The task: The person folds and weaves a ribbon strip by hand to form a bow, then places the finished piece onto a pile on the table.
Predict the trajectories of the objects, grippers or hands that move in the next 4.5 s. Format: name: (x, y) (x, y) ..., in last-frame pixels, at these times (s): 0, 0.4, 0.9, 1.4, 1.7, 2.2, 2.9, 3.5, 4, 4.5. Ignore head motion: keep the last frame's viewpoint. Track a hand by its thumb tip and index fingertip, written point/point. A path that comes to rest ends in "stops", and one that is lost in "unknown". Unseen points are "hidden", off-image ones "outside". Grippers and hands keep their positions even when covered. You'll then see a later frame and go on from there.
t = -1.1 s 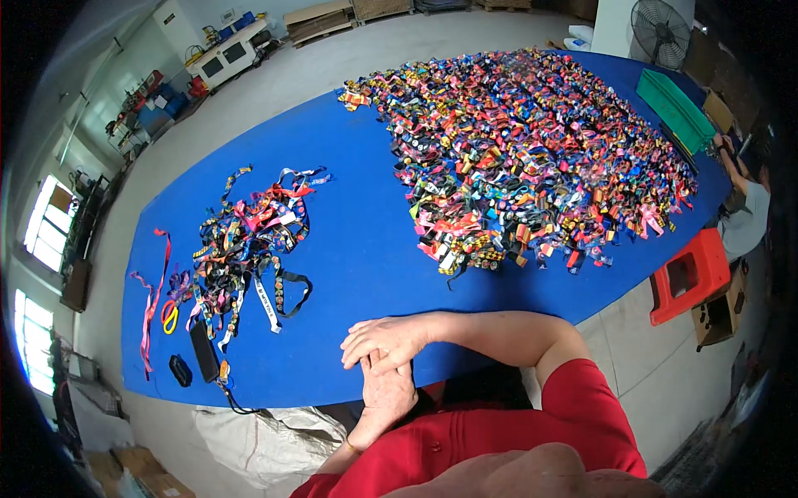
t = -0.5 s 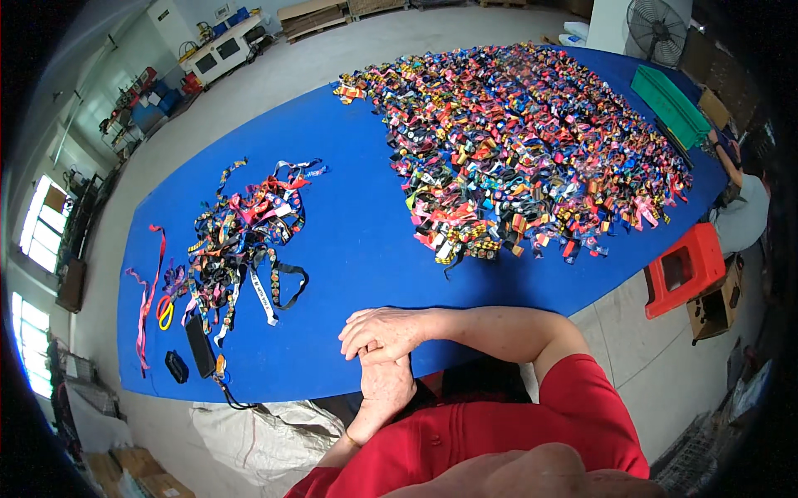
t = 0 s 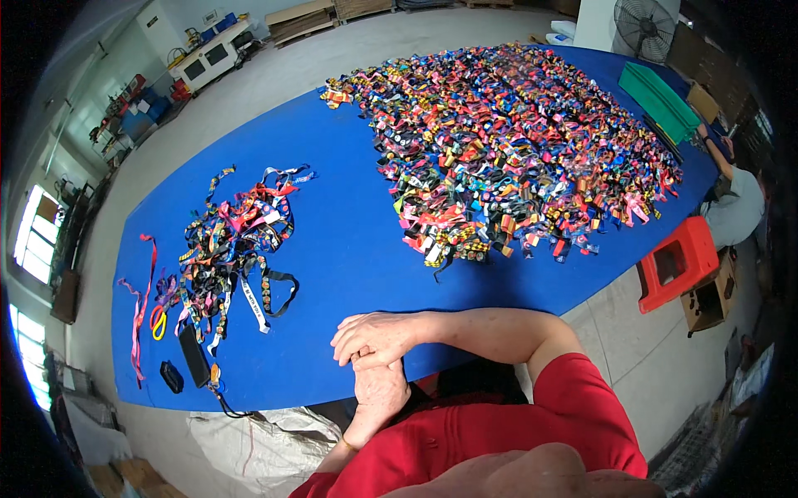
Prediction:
right hand: (359, 368)/(348, 364) (359, 369)/(348, 364) (358, 369)/(349, 365) (358, 368)/(349, 364) (357, 368)/(349, 364) (358, 368)/(349, 364) (351, 359)/(342, 357) (352, 359)/(343, 358) (355, 359)/(347, 360) (367, 354)/(354, 355)

